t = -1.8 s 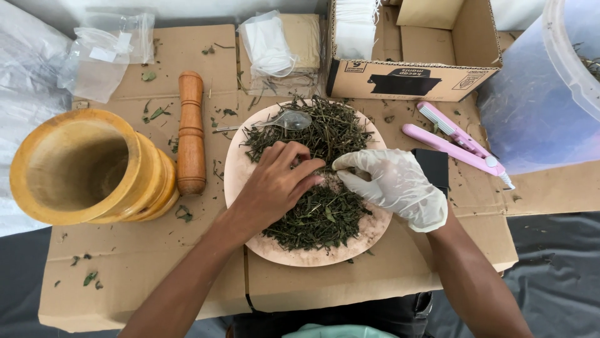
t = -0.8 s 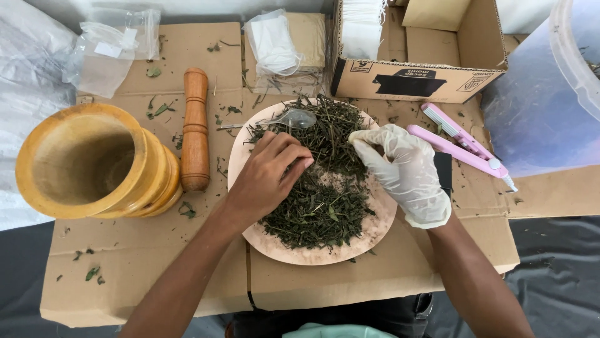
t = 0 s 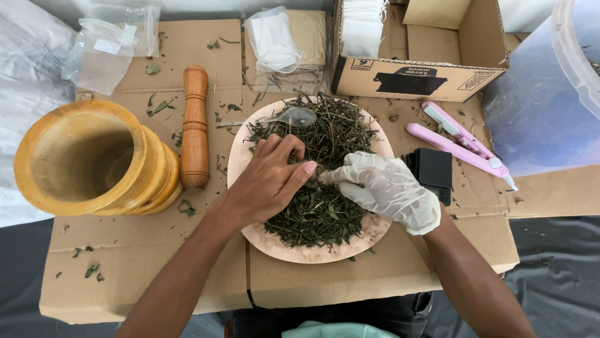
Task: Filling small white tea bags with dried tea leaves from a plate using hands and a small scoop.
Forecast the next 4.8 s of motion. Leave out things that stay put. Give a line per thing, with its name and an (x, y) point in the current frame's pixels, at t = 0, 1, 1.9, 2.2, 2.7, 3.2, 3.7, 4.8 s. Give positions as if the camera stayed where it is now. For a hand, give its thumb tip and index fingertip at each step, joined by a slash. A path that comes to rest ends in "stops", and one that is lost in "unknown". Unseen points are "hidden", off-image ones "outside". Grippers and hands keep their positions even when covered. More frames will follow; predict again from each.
left hand: (310, 168)/(296, 189) (319, 178)/(293, 199) (319, 180)/(304, 193) (317, 176)/(302, 190) (311, 174)/(311, 183) (290, 175)/(273, 197) (282, 169)/(270, 189) (259, 184)/(265, 179)
right hand: (342, 183)/(337, 181) (342, 188)/(336, 180) (345, 182)/(336, 174) (346, 184)/(337, 179) (338, 196)/(328, 188) (324, 184)/(315, 177) (311, 169)/(307, 163) (321, 151)/(312, 144)

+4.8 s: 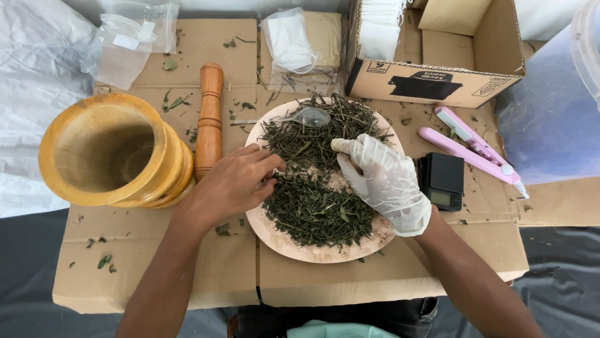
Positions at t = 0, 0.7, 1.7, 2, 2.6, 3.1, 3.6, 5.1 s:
left hand: (272, 182)/(277, 178) (275, 185)/(280, 184) (283, 191)/(285, 193) (281, 165)/(283, 165) (301, 181)/(306, 181) (324, 198)/(320, 199) (328, 190)/(330, 183) (317, 211)/(313, 212)
right hand: (336, 151)/(327, 144) (326, 167)/(312, 153) (324, 180)/(318, 172) (340, 138)/(337, 130) (351, 198)/(344, 188) (353, 193)/(345, 185) (345, 189)/(340, 177) (349, 217)/(346, 206)

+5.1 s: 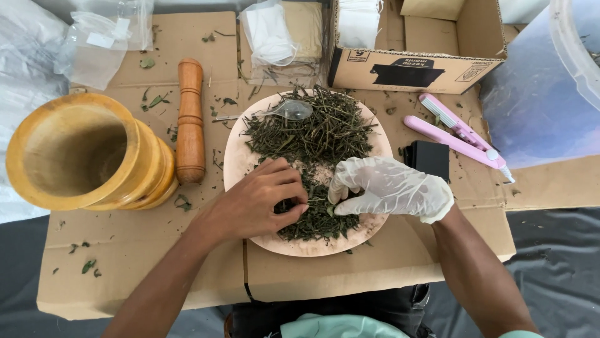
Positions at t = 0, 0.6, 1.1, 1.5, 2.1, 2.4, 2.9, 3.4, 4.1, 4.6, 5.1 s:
left hand: (304, 205)/(300, 207) (302, 190)/(302, 191) (301, 213)/(306, 209) (295, 241)/(300, 236) (302, 193)/(310, 192) (301, 188)/(309, 186) (292, 190)/(291, 196) (295, 182)/(294, 188) (313, 204)/(309, 204) (306, 195)/(305, 196) (313, 207)/(314, 195)
right hand: (337, 209)/(334, 198) (319, 199)/(316, 185) (352, 121)/(368, 106) (343, 135)/(350, 118) (311, 189)/(302, 182) (309, 206)/(308, 193) (326, 193)/(317, 187) (356, 118)/(365, 95) (327, 210)/(327, 195) (327, 211)/(328, 195) (322, 203)/(319, 198)

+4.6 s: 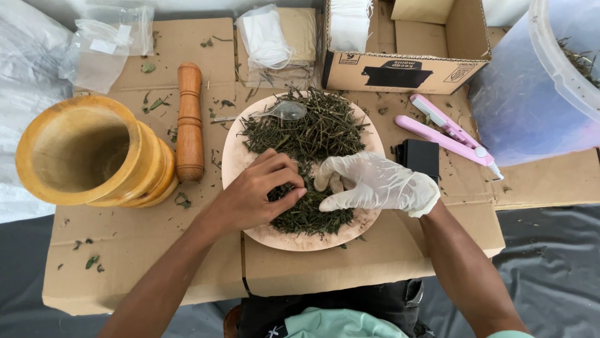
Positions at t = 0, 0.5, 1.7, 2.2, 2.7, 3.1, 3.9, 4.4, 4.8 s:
thin pale tea stem: hidden hidden (307, 193) (305, 191) (307, 174) (306, 175) (304, 173) (305, 176) (305, 186)
left hand: (302, 191)/(301, 192) (309, 203)/(310, 191) (306, 205)/(297, 208) (303, 202)/(292, 205) (302, 183)/(300, 186) (302, 184)/(303, 185) (304, 184)/(306, 185) (302, 185)/(301, 188) (303, 189)/(299, 193)
right hand: (322, 206)/(324, 191) (318, 198)/(315, 194) (318, 191)/(304, 187) (315, 186)/(303, 182) (315, 171)/(310, 167) (316, 179)/(308, 169) (311, 172)/(306, 168) (312, 171)/(306, 173) (311, 181)/(310, 184)

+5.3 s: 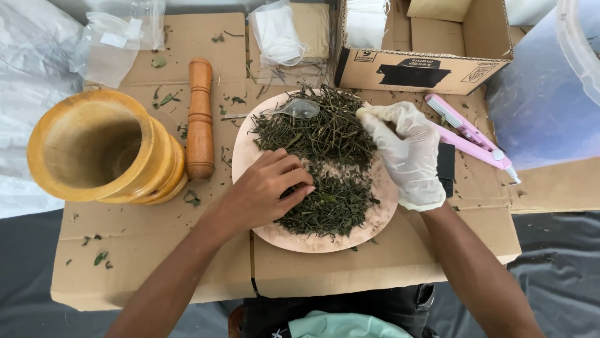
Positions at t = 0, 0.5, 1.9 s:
right hand: (361, 118)/(366, 115) (340, 176)/(337, 170) (333, 186)/(326, 182)

